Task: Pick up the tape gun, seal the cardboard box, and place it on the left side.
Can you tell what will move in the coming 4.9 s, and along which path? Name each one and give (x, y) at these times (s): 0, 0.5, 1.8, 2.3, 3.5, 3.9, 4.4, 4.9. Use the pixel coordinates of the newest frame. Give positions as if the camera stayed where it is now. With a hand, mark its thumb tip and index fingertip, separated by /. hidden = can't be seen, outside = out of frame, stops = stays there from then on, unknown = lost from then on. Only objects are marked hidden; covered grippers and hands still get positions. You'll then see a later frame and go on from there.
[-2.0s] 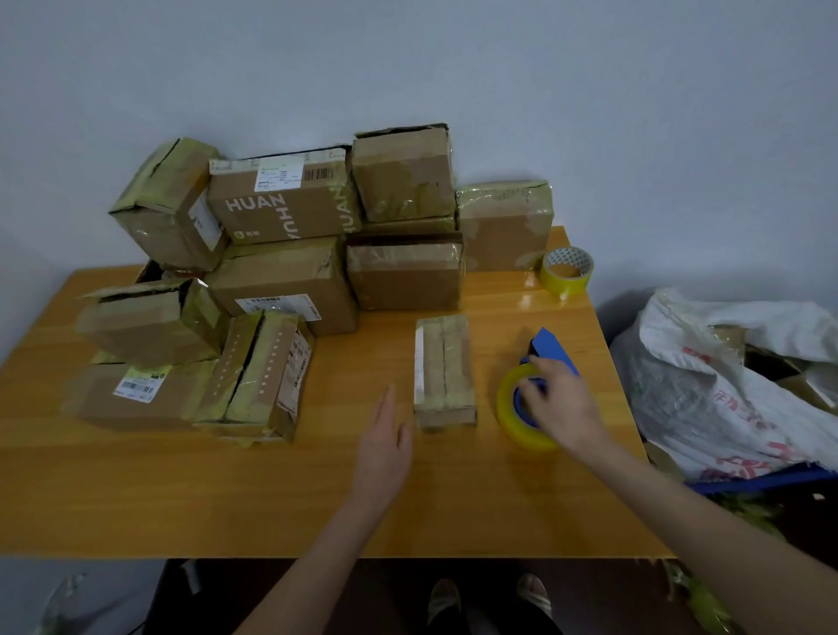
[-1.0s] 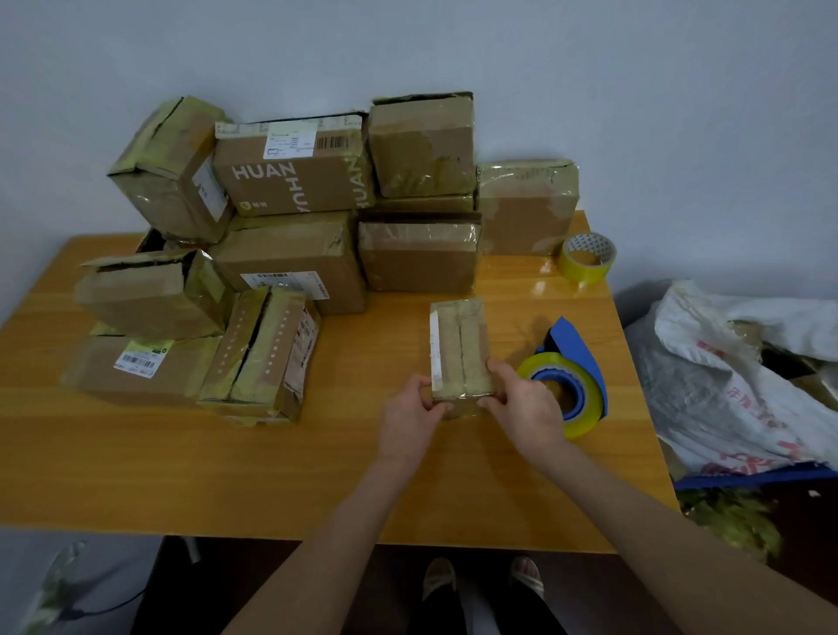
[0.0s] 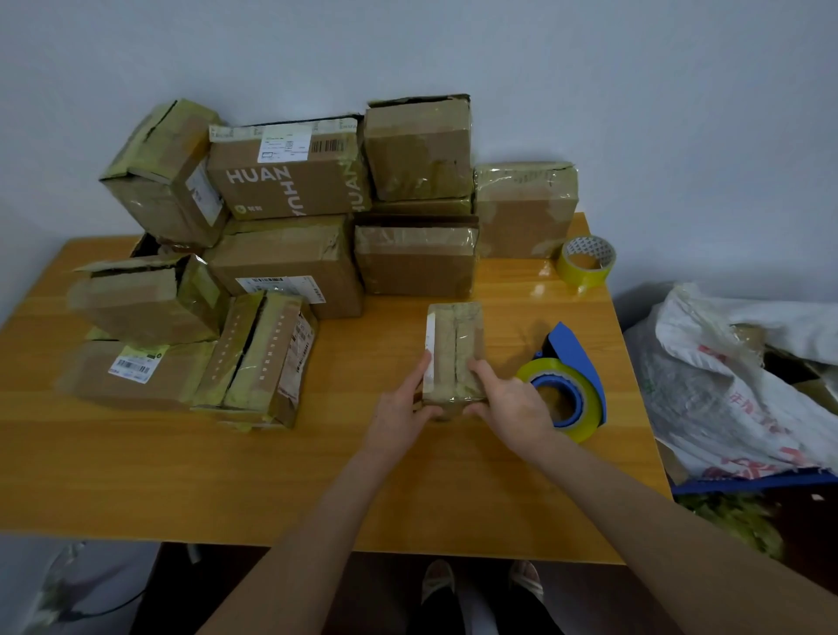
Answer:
small cardboard box with white side label: (454, 359) (463, 362) (314, 382) stops
small plain cardboard box: (148, 300) (148, 300) (115, 294) (130, 256) (450, 390) (452, 393) stops
left hand: (442, 410)/(425, 350) (435, 372)/(418, 352) (102, 297)/(44, 296) (85, 247)/(63, 236) (449, 403)/(404, 353) (430, 411)/(417, 362) (429, 412)/(419, 369) (431, 414)/(423, 374)
right hand: (463, 402)/(472, 357) (466, 378)/(495, 339) (172, 279)/(212, 246) (175, 233)/(233, 211) (461, 404)/(482, 346) (462, 412)/(479, 357) (556, 406)/(594, 418) (550, 366)/(557, 382)

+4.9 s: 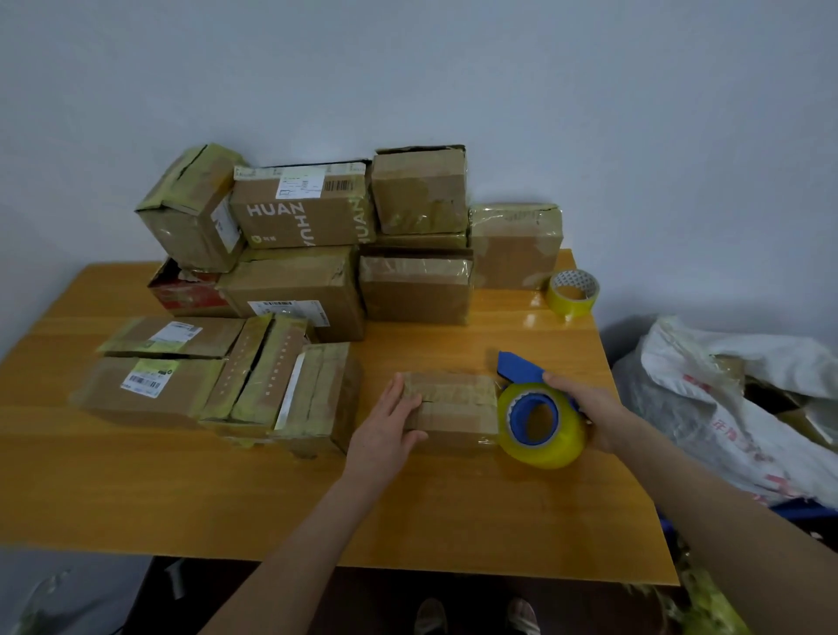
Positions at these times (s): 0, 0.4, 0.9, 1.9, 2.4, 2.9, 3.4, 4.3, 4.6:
blue tape gun with yellowish tape roll: (540, 411) (547, 359) (494, 373) (484, 372) (498, 378) (487, 377) (501, 378) (537, 397) (574, 412)
left hand: (426, 428)/(419, 391) (433, 429)/(428, 389) (425, 403)/(426, 385) (382, 373)/(383, 386) (391, 404)/(394, 417) (437, 415)/(420, 371) (432, 426)/(416, 375) (453, 427)/(452, 378) (438, 453)/(443, 399)
right hand: (538, 384)/(545, 400) (548, 352)/(553, 326) (507, 399)/(503, 351) (492, 385)/(476, 340) (499, 390)/(483, 344) (473, 390)/(463, 339) (501, 394)/(482, 348) (541, 416)/(511, 355) (584, 431)/(550, 373)

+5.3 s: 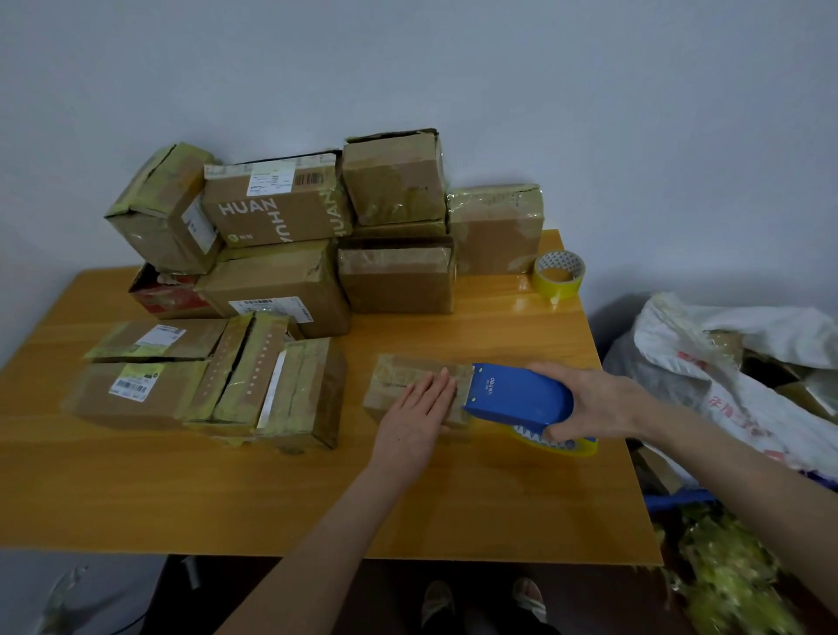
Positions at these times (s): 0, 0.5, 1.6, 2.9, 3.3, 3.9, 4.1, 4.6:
small plain cardboard box: (418, 394) (423, 392) (424, 381) (440, 372) stops
blue tape gun with yellowish tape roll: (530, 406) (543, 416) (546, 379) (510, 374) (494, 387) (541, 398) (530, 401) (522, 408)
left hand: (447, 414)/(448, 371) (443, 438)/(453, 380) (465, 412)/(452, 368) (442, 353)/(441, 360) (422, 367)/(424, 377) (383, 394)/(379, 415) (391, 392)/(387, 414) (385, 396)/(371, 369)
right hand: (540, 430)/(518, 363) (541, 436)/(523, 380) (529, 371)/(538, 341) (535, 403)/(505, 345) (509, 413)/(478, 350) (559, 421)/(527, 363) (544, 430)/(517, 369) (534, 433)/(515, 379)

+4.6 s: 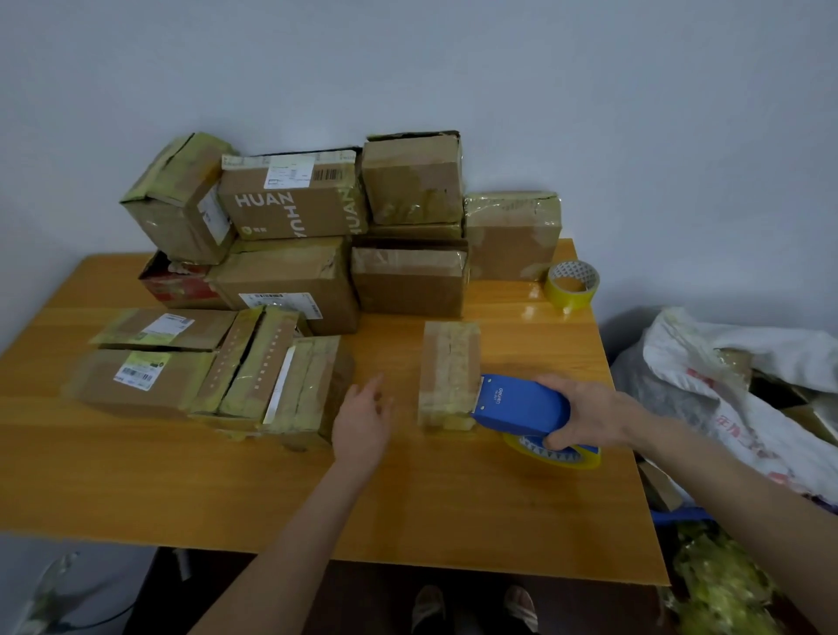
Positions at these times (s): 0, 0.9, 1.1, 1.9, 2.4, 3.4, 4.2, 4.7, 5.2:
small plain cardboard box: (449, 374) (454, 373) (454, 371) (455, 371) (451, 374) (450, 370) (443, 370) (435, 382) (432, 372)
blue tape gun with yellowish tape roll: (533, 416) (553, 417) (545, 416) (539, 393) (536, 406) (542, 399) (542, 399) (538, 406) (540, 399)
left hand: (393, 397)/(380, 369) (446, 426)/(470, 380) (450, 428)/(469, 379) (461, 428)/(476, 376) (415, 400)/(395, 370) (436, 407)/(420, 391) (439, 372)/(408, 351) (401, 373)/(439, 343) (424, 408)/(450, 367)
right hand: (544, 443)/(526, 386) (559, 438)/(536, 386) (545, 435)/(527, 385) (534, 368)/(544, 385) (543, 375)/(555, 388) (464, 407)/(473, 361) (451, 413)/(441, 381) (542, 401)/(585, 370) (545, 400)/(570, 390)

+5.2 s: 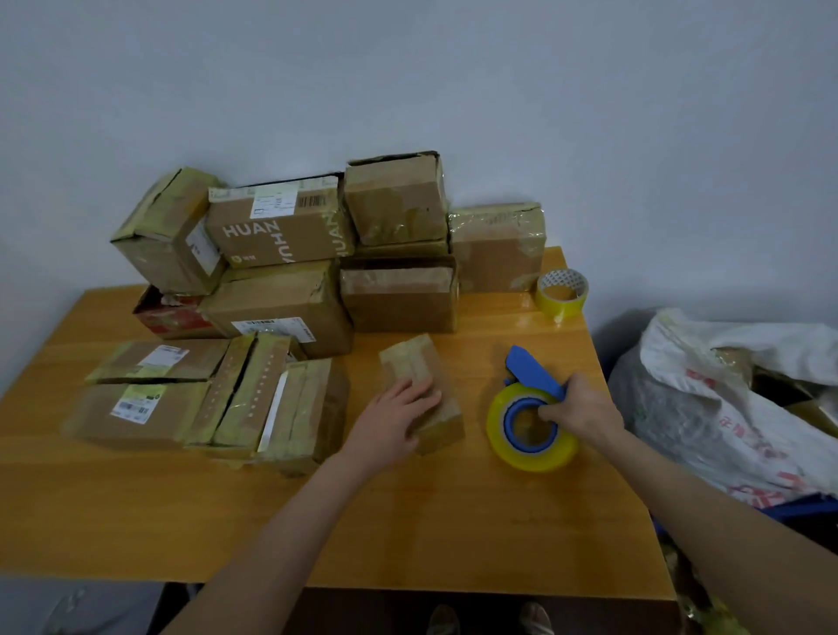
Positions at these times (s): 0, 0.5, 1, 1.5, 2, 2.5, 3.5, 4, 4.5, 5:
small plain cardboard box: (422, 393) (434, 402) (430, 409) (430, 409) (430, 409) (430, 409) (434, 400) stops
blue tape gun with yellowish tape roll: (533, 412) (540, 417) (549, 367) (516, 378) (525, 414) (541, 429) (521, 442) (559, 443) (530, 439) (547, 403)
left hand: (416, 429)/(440, 386) (421, 446)/(436, 395) (433, 368)/(410, 349) (433, 363)/(436, 368) (367, 408)/(372, 420) (372, 424)/(372, 442) (432, 457)/(450, 406) (428, 453)/(448, 401) (431, 458)/(448, 403) (433, 461)/(450, 405)
right hand: (539, 414)/(563, 402) (533, 440)/(541, 392) (570, 405)/(564, 358) (538, 424)/(518, 357) (549, 446)/(508, 388) (563, 459)/(528, 400) (529, 478)/(509, 391) (578, 472)/(538, 401) (533, 458)/(499, 411) (533, 389)/(537, 367)

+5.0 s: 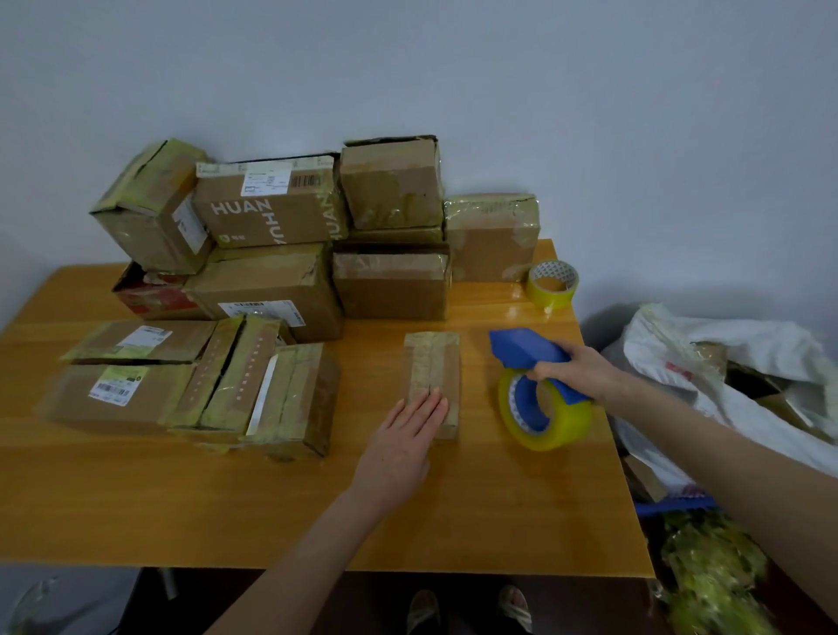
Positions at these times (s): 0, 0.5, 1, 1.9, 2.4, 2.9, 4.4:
small cardboard box with white side label: (292, 398) (292, 398) (292, 398) (292, 398) (292, 398) (292, 398) (318, 342)
small plain cardboard box: (431, 384) (432, 384) (442, 375) (441, 376) (442, 377) (442, 379) (374, 349)
blue tape gun with yellowish tape roll: (540, 389) (510, 386) (521, 381) stops
left hand: (427, 443)/(445, 388) (412, 405)/(409, 363) (427, 399)/(403, 370) (427, 413)/(414, 392) (427, 414)/(413, 402) (419, 387)/(411, 387) (285, 372)/(283, 372)
right hand: (527, 375)/(531, 354) (531, 368)/(542, 370) (455, 397)/(474, 372) (459, 408)/(470, 364) (452, 409)/(463, 375) (461, 387)/(469, 373) (397, 368)/(408, 365)

